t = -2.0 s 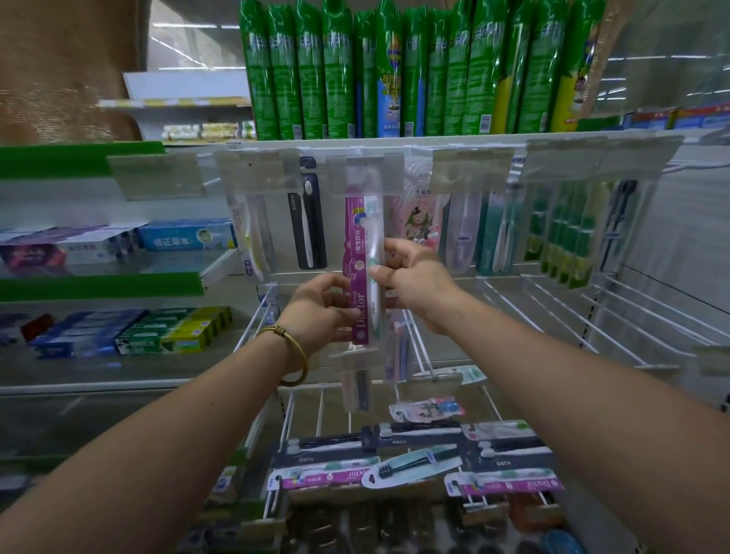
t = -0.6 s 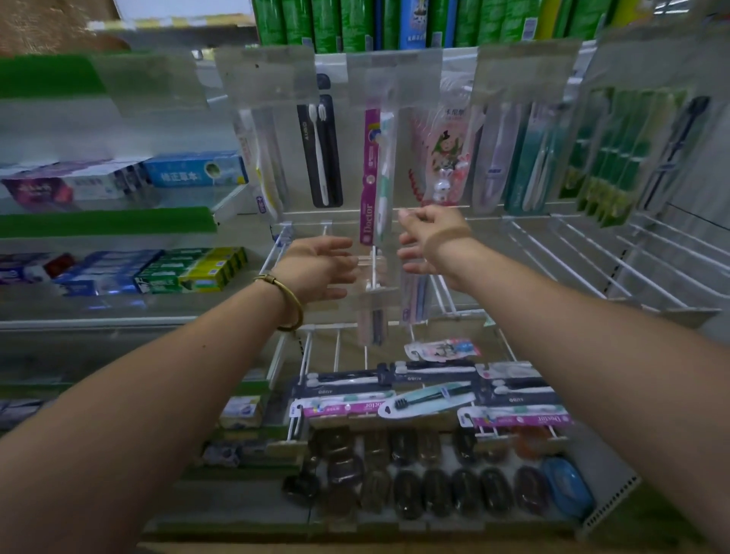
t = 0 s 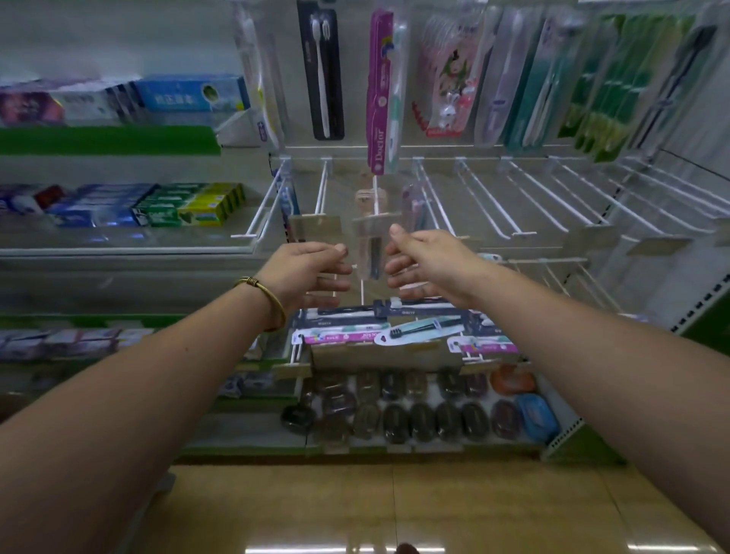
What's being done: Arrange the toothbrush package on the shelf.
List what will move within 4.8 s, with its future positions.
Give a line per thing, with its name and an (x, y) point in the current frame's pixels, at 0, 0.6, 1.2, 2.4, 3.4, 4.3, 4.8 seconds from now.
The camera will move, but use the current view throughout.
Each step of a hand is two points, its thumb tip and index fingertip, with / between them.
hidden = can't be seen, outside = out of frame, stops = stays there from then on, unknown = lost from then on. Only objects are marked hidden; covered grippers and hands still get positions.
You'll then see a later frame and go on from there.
dark AUBO twin toothbrush package: (484, 326) (484, 326) (484, 326) (484, 326) (501, 324) (483, 320) (459, 350)
left hand: (344, 250)/(349, 257) (396, 321)/(406, 342) (464, 312)/(471, 334) (508, 309)/(515, 327) (493, 313)/(498, 327) (519, 327)/(512, 322) (492, 360)/(481, 344)
right hand: (392, 227)/(387, 255) (475, 323)/(456, 359) (535, 324)/(518, 354) (549, 301)/(553, 326) (548, 324)/(532, 316) (535, 341)/(523, 331) (525, 338)/(515, 334)

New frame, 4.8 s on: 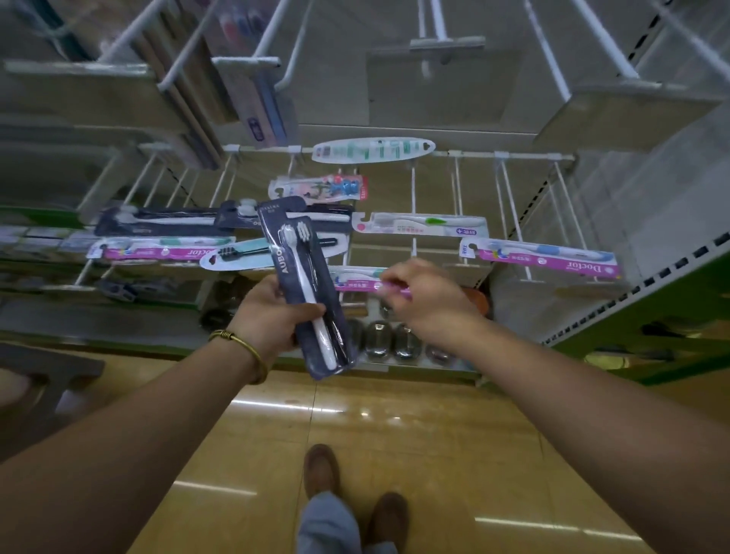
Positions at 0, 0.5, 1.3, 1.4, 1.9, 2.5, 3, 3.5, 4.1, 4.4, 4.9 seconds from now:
dark AUBO twin toothbrush package: (306, 287) (281, 294) (298, 300) (298, 298) (311, 289) (265, 312) (144, 356) outside hidden hidden hidden
pink Doctor toothbrush package: (367, 281) (363, 280) (370, 283) (371, 281) (391, 258) (361, 304) (308, 325) (186, 298) hidden hidden hidden
left hand: (323, 311)/(313, 285) (295, 318)/(288, 292) (312, 324)/(304, 296) (312, 323)/(304, 296) (324, 319)/(319, 286) (266, 355)/(273, 313) (139, 424)/(159, 361) outside unknown
right hand: (379, 283)/(378, 273) (419, 278)/(397, 261) (415, 281)/(411, 278) (414, 275)/(411, 278) (417, 274)/(418, 244) (354, 366)/(356, 330) (272, 432)/(280, 379) (102, 473)/(119, 387) unknown

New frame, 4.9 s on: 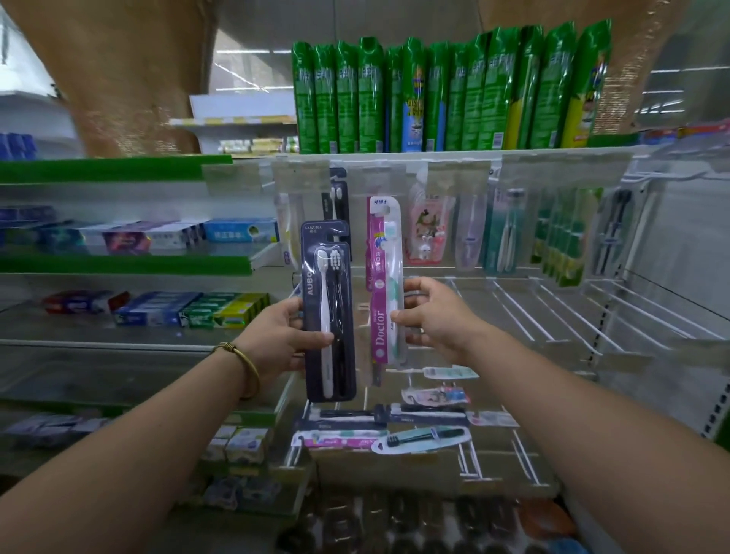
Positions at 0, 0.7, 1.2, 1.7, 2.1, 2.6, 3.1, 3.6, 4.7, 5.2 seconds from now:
dark AUBO twin toothbrush package: (328, 311) (327, 289) (326, 281) (324, 283) (304, 287) (292, 259) (296, 245) (311, 239) (325, 219) (311, 237)
pink Doctor toothbrush package: (386, 281) (378, 248) (376, 239) (370, 225) stops
left hand: (331, 340)/(330, 312) (328, 318)/(328, 291) (326, 308)/(328, 287) (325, 311)/(327, 290) (309, 318)/(313, 292) (282, 293)/(290, 273) (285, 276)/(292, 258) (299, 264)/(304, 251) (320, 256)/(311, 237) (286, 265)/(299, 281)
right hand: (390, 316)/(392, 294) (384, 278)/(384, 256) (381, 268)/(379, 247) (386, 268)/(397, 258) (315, 308)/(317, 291) (306, 286)/(302, 266) (308, 268)/(308, 248) (320, 256)/(318, 241) (332, 237)/(348, 239) (329, 254)/(320, 286)

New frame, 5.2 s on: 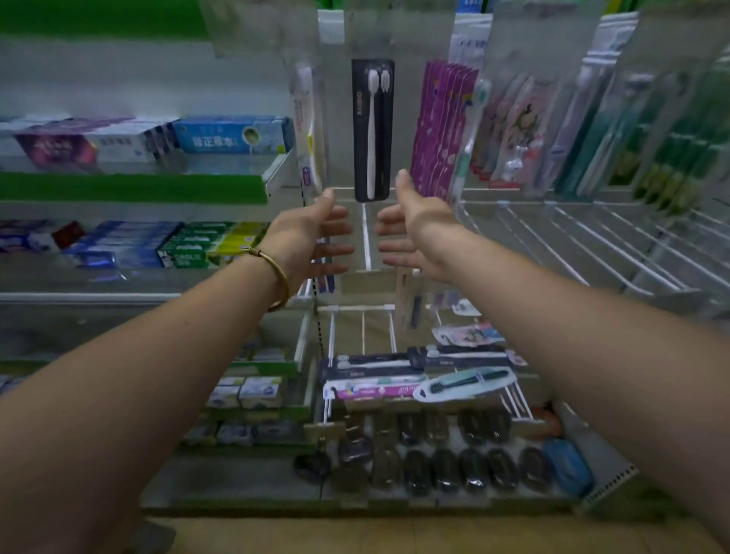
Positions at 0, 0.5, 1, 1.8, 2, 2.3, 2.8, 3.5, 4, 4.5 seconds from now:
teal oval package with black toothbrush: (465, 384) (465, 384) (465, 384) (465, 384) (465, 384) (464, 383) (455, 387) (443, 383) (413, 394) (429, 378)
left hand: (335, 192)/(350, 215) (332, 318)/(362, 349) (349, 385)/(370, 414) (438, 362)/(453, 385) (445, 364)/(459, 387) (445, 366)/(458, 388) (448, 381)/(461, 403) (484, 397)/(482, 396) (443, 406)/(436, 398) (457, 390)/(446, 381)
right hand: (399, 174)/(377, 222) (429, 321)/(396, 371) (456, 396)/(432, 434) (497, 361)/(496, 382) (493, 360)/(491, 367) (489, 373)/(485, 360) (505, 389)/(481, 372) (479, 413)/(470, 373) (460, 382)/(458, 357) (490, 377)/(478, 345)

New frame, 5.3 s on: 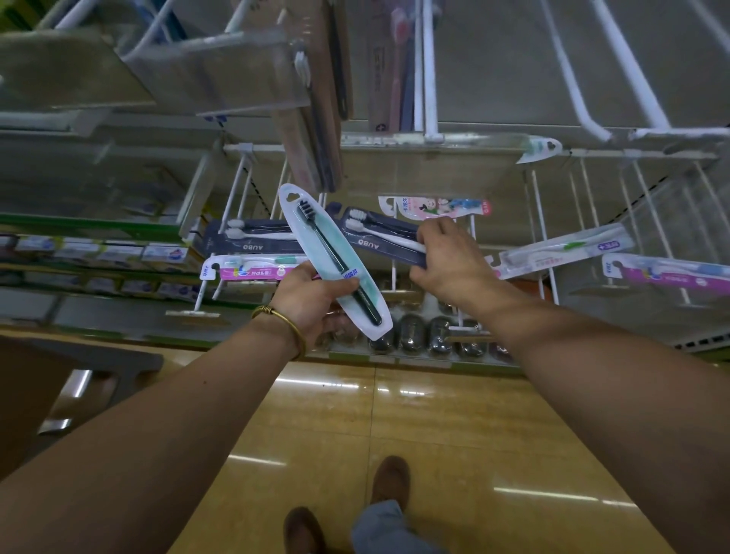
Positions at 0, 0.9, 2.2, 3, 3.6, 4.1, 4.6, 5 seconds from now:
teal oval package with black toothbrush: (335, 262) (330, 326) outside hidden hidden hidden outside outside
dark AUBO twin toothbrush package: (390, 238) (393, 340) hidden hidden hidden hidden outside outside
left hand: (358, 284)/(350, 269) (335, 360)/(336, 339) outside unknown
right hand: (414, 267)/(421, 237) (379, 354)/(400, 332) outside unknown

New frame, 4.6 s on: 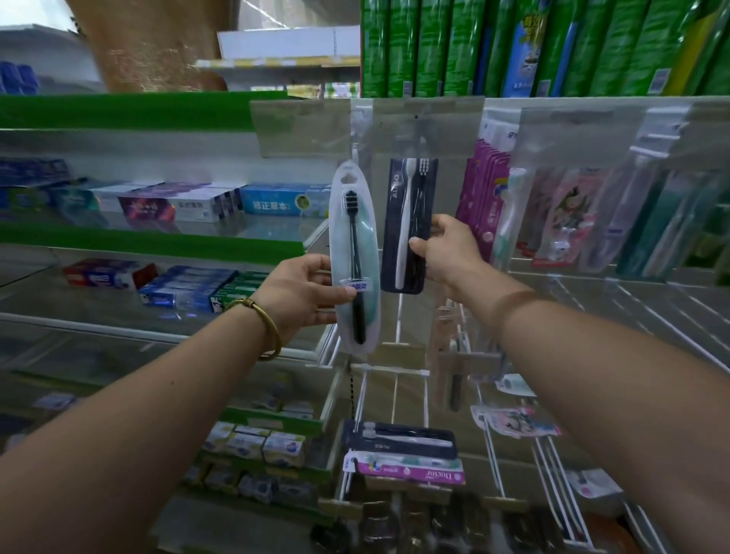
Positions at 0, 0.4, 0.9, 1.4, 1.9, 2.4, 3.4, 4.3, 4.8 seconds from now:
teal oval package with black toothbrush: (355, 258) (357, 267) (374, 301) (484, 366) (729, 386) outside outside (676, 226) (633, 212)
left hand: (353, 295)/(351, 276) (354, 302)/(353, 284) (370, 345)/(373, 321) (481, 424)/(481, 392) (728, 456)/(722, 414) outside outside (674, 268)/(647, 223) (661, 258)/(607, 214)
right hand: (411, 241)/(410, 225) (417, 235)/(426, 229) (419, 277)/(412, 294) (507, 427)/(499, 382) outside outside outside (678, 262)/(669, 237) (629, 241)/(627, 233)

